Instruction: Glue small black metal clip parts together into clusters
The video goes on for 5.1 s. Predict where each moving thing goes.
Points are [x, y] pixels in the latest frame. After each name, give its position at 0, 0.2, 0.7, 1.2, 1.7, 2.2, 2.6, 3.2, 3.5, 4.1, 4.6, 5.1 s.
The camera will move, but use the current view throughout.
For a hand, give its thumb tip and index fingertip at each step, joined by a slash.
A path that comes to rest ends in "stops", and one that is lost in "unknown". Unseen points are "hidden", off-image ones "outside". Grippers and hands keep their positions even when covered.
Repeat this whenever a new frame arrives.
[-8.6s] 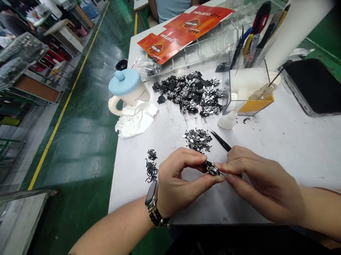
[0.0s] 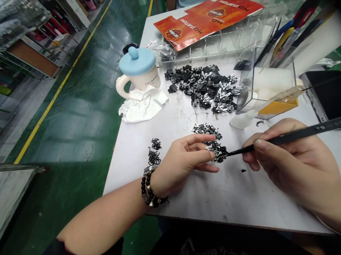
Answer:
black and silver clip cluster: [218, 152] [218, 152] [220, 153] [221, 153] [225, 153] [226, 158] [233, 169] [235, 171] [235, 174] [235, 173] [231, 169] [230, 168]
black tweezers: [285, 138] [280, 134] [287, 151] [256, 162] [240, 167] stops
left hand: [220, 155]/[217, 140] [220, 154]/[220, 145] [220, 154]/[219, 145] [222, 155]/[220, 146] [225, 157]/[220, 147] [225, 160]/[215, 144] [230, 171]/[215, 148] [232, 170]/[217, 151] [234, 174]/[212, 154] [236, 174]/[206, 155] [232, 171]/[197, 155] [228, 174]/[205, 169]
right hand: [256, 143]/[267, 140] [254, 139]/[264, 140] [260, 154]/[274, 152] unknown

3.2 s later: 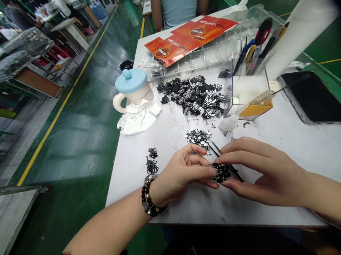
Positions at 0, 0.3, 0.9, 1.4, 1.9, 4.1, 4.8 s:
black and silver clip cluster: [221, 172] [221, 175] [221, 174] [216, 171] [214, 170] [243, 236] [229, 196]
small curved black clip part: hidden hidden hidden hidden hidden [158, 157] [243, 192]
left hand: [218, 172]/[206, 155] [219, 175]/[201, 158] [220, 175]/[196, 159] [216, 172]/[187, 161] [214, 175]/[193, 173] outside/[278, 236] [224, 213]/[233, 182]
right hand: [225, 177]/[218, 164] [227, 180]/[217, 167] [227, 179]/[217, 167] [232, 168]/[237, 161] [228, 130]/[241, 120] [163, 154]/[165, 158] [255, 183]/[249, 190]

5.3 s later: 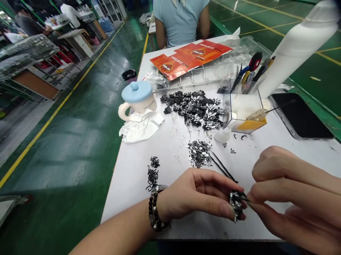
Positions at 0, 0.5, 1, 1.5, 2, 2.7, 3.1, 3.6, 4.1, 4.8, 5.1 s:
black and silver clip cluster: [237, 204] [238, 207] [240, 212] [243, 220] [242, 221] [241, 219] [233, 204] [233, 203] [222, 177] [220, 176] [220, 174]
small curved black clip part: [235, 137] [235, 137] [235, 137] [235, 137] [235, 137] [235, 137] [235, 137] [235, 137] [248, 183] hidden hidden
left hand: [234, 219]/[240, 191] [237, 227]/[242, 195] [235, 236]/[243, 197] [241, 249]/[244, 218] outside/[244, 218] [239, 244]/[243, 215] [226, 210]/[244, 191] [229, 210]/[243, 190] [223, 183]/[221, 167] [224, 180]/[217, 167] [224, 180]/[215, 167]
right hand: [256, 202]/[254, 205] [254, 209]/[245, 206] [253, 209]/[249, 210] [247, 218]/[236, 216] [249, 219]/[245, 216] [245, 221]/[237, 216] [250, 150]/[247, 153] [238, 138]/[238, 140] [249, 180]/[255, 180] [231, 182]/[230, 180] [229, 180]/[229, 180]

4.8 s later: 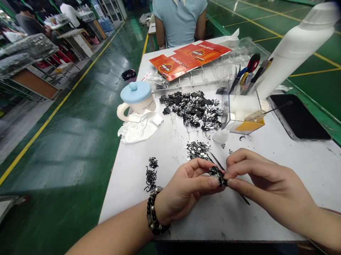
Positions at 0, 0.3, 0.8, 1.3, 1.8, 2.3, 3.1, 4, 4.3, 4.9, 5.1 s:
black and silver clip cluster: [218, 177] [217, 176] [217, 175] [220, 180] [219, 178] [217, 175] [223, 178] [222, 185] [221, 184] [219, 177] [220, 175]
left hand: [221, 182]/[214, 168] [221, 181]/[213, 169] [220, 181]/[213, 168] [222, 186]/[215, 172] [221, 184]/[214, 171] [219, 179]/[213, 167] [220, 181]/[221, 165] [219, 192]/[236, 183] [215, 188]/[233, 184] [214, 183]/[225, 180] [219, 185]/[224, 179]
right hand: [228, 184]/[227, 182] [227, 181]/[226, 181] [233, 184]/[223, 179] [242, 186]/[228, 182] [238, 188]/[225, 181] [235, 186]/[223, 178] [231, 183]/[222, 167] [226, 185]/[215, 172] [224, 184]/[213, 170] [213, 185]/[208, 172] [214, 181]/[210, 170]

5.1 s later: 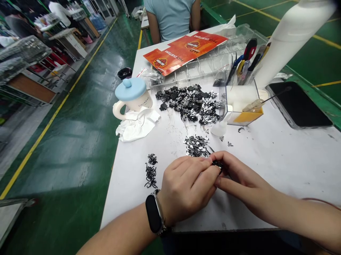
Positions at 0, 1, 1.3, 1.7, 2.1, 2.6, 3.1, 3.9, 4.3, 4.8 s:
black and silver clip cluster: [218, 167] [216, 173] [217, 172] [216, 173] [212, 170] [211, 166] [207, 163] [214, 175] [216, 176] [216, 179]
small white glue bottle: [219, 128] [219, 128] [219, 128] [219, 128] [219, 128] [219, 128] [221, 129] [250, 133] [284, 138] [268, 166]
left hand: [216, 177]/[221, 171] [224, 183]/[217, 169] [223, 179]/[216, 168] [223, 181]/[216, 169] [210, 177]/[216, 168] [210, 174]/[210, 163] [210, 166]/[202, 157] [215, 178]/[209, 169] [217, 180]/[210, 170] [217, 181]/[212, 173]
right hand: [212, 174]/[208, 163] [221, 173]/[224, 175] [219, 170]/[225, 176] [218, 170]/[224, 177] [227, 166]/[220, 164] [235, 149]/[232, 147] [229, 139]/[231, 128] unknown

